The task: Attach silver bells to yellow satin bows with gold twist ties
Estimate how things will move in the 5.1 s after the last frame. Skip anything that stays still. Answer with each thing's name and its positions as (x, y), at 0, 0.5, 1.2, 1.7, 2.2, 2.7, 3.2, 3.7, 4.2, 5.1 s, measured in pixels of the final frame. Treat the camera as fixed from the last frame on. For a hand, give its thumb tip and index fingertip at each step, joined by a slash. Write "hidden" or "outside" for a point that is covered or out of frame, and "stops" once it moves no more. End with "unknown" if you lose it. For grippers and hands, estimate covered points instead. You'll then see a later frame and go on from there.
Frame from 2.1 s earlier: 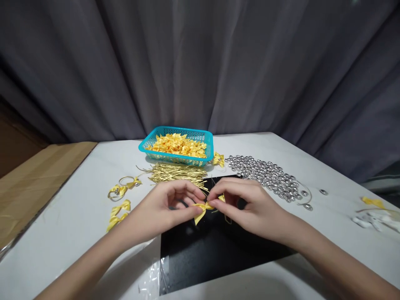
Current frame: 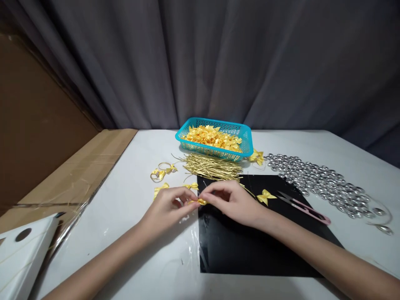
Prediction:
yellow satin bow: (200, 201) (244, 204) (249, 207) (249, 211) (252, 214) (248, 209) (250, 207) stops
gold twist tie: hidden (244, 211) (248, 200) (250, 199) (251, 200) (248, 200) (249, 199) stops
left hand: (200, 201)/(198, 204) (239, 203)/(242, 203) (242, 205)/(245, 209) (248, 209)/(248, 212) (243, 206)/(248, 213) (241, 204)/(247, 209) (243, 204)/(243, 206) (241, 204)/(241, 208) stops
right hand: (201, 196)/(199, 200) (245, 197)/(244, 204) (264, 208)/(251, 200) (254, 213)/(247, 211) (257, 208)/(255, 213) (253, 210)/(250, 208) (255, 204)/(253, 205) (254, 208)/(251, 210) (257, 207)/(253, 206) (260, 210)/(257, 206)

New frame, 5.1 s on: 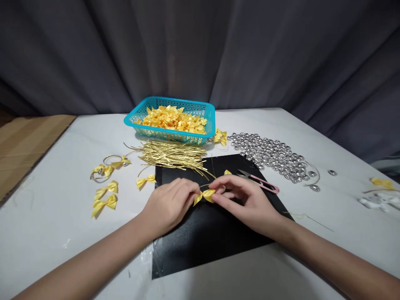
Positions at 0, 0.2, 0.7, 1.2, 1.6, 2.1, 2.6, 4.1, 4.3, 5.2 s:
yellow satin bow: (204, 196) (204, 199) (202, 201) (206, 196) (205, 184) (212, 194) (206, 195) (204, 195) (202, 193) (206, 190)
gold twist tie: (205, 186) (206, 185) (206, 185) (207, 185) (209, 198) (212, 184) stops
left hand: (192, 191)/(197, 195) (194, 193)/(198, 198) (196, 192)/(197, 197) (198, 194)/(198, 198) (195, 189)/(196, 192) (201, 197)/(202, 201) (198, 191)/(198, 195) (206, 193)/(203, 191) (204, 189)/(203, 187) (206, 195)/(199, 188)
right hand: (211, 195)/(210, 190) (212, 197)/(210, 197) (208, 197)/(210, 200) (216, 193)/(216, 199) (211, 188)/(218, 202) (202, 201)/(208, 207) (203, 203)/(210, 205) (204, 197)/(210, 203) (206, 192)/(209, 202) (202, 198)/(208, 203)

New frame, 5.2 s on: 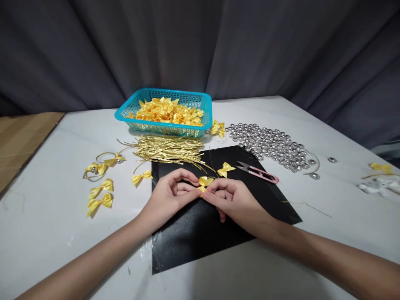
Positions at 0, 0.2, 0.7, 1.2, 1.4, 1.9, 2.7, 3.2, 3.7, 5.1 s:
yellow satin bow: (204, 184) (203, 188) (203, 190) (201, 194) (203, 197) (206, 199) (201, 200) (194, 189) (202, 191) (203, 185)
gold twist tie: (211, 178) (210, 177) (210, 178) (211, 178) (210, 178) (211, 177) (218, 181) (225, 185) stops
needle with yellow thread: hidden hidden hidden hidden hidden hidden hidden (245, 156) (214, 170) (227, 183)
left hand: (204, 189)/(196, 182) (203, 189)/(197, 183) (204, 192)/(205, 183) (202, 198)/(208, 182) (203, 201)/(213, 186) (204, 206)/(211, 184) (201, 207)/(204, 175) (194, 196)/(193, 188) (196, 187)/(206, 189) (204, 191)/(201, 186)
right hand: (200, 193)/(206, 197) (202, 196)/(209, 197) (202, 199)/(208, 203) (201, 193)/(208, 196) (203, 191)/(210, 198) (201, 212)/(211, 211) (204, 188)/(203, 190) (268, 137)/(276, 93) (217, 180)/(219, 183) (235, 176)/(241, 178)

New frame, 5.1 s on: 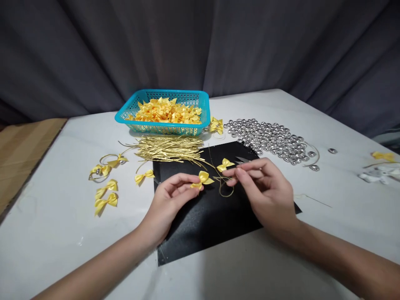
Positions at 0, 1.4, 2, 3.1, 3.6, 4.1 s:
yellow satin bow: (202, 181) (211, 189) (211, 195) (206, 190) (208, 198) (208, 202)
needle with yellow thread: (225, 178) hidden hidden (224, 180) (218, 191) (216, 195)
left hand: (203, 187)/(200, 182) (209, 190)/(212, 184) (213, 198)/(213, 190) (208, 194)/(200, 176) (209, 201)/(214, 192) (209, 205)/(215, 195)
right hand: (233, 171)/(238, 173) (198, 197)/(204, 202) (213, 204)/(216, 206) (233, 169)/(226, 159) (231, 192)/(223, 196) (227, 198)/(221, 204)

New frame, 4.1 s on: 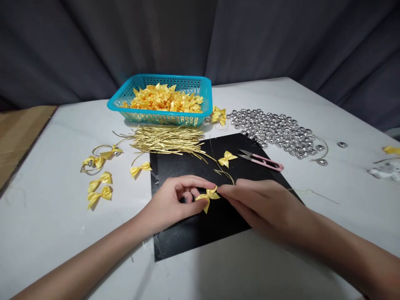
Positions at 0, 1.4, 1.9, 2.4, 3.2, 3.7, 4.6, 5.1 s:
yellow satin bow: (209, 197) (213, 199) (223, 193) (210, 188) (211, 189) (211, 189) (211, 189) (209, 186)
needle with yellow thread: (217, 190) (218, 179) (223, 172) (222, 186) hidden hidden hidden (215, 192)
left hand: (209, 201)/(216, 190) (218, 208)/(209, 174) (226, 198)/(219, 196) (208, 187)/(202, 208) (209, 189)/(205, 210) (209, 189)/(203, 210) (210, 189)/(203, 209) (207, 191)/(206, 208)
right hand: (230, 194)/(222, 200) (231, 175)/(224, 181) (232, 176)/(226, 174) (239, 187)/(226, 188) (234, 193)/(223, 198) (235, 193)/(223, 196) (235, 194)/(223, 199) (232, 204)/(220, 205)

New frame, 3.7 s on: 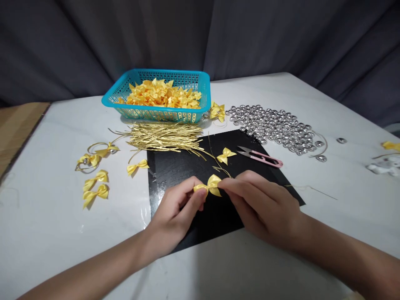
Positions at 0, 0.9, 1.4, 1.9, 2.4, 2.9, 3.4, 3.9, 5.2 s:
yellow satin bow: (209, 186) (209, 186) (207, 183) (215, 185) (220, 185) (216, 189) (214, 190) (216, 191) (216, 188)
needle with yellow thread: hidden hidden (214, 189) (219, 192) (224, 195) hidden hidden hidden hidden
left hand: (207, 186)/(201, 207) (208, 186)/(201, 207) (204, 188)/(204, 205) (206, 207)/(215, 203) (210, 201)/(218, 203) (210, 191)/(214, 211) (209, 189)/(210, 211) (209, 190)/(211, 212) (213, 189)/(213, 212)
right hand: (234, 190)/(221, 193) (234, 191)/(222, 196) (231, 201)/(218, 202) (227, 198)/(223, 199) (230, 201)/(229, 204) (240, 196)/(230, 206) (242, 195)/(228, 193) (241, 197)/(228, 201) (235, 206)/(224, 198)

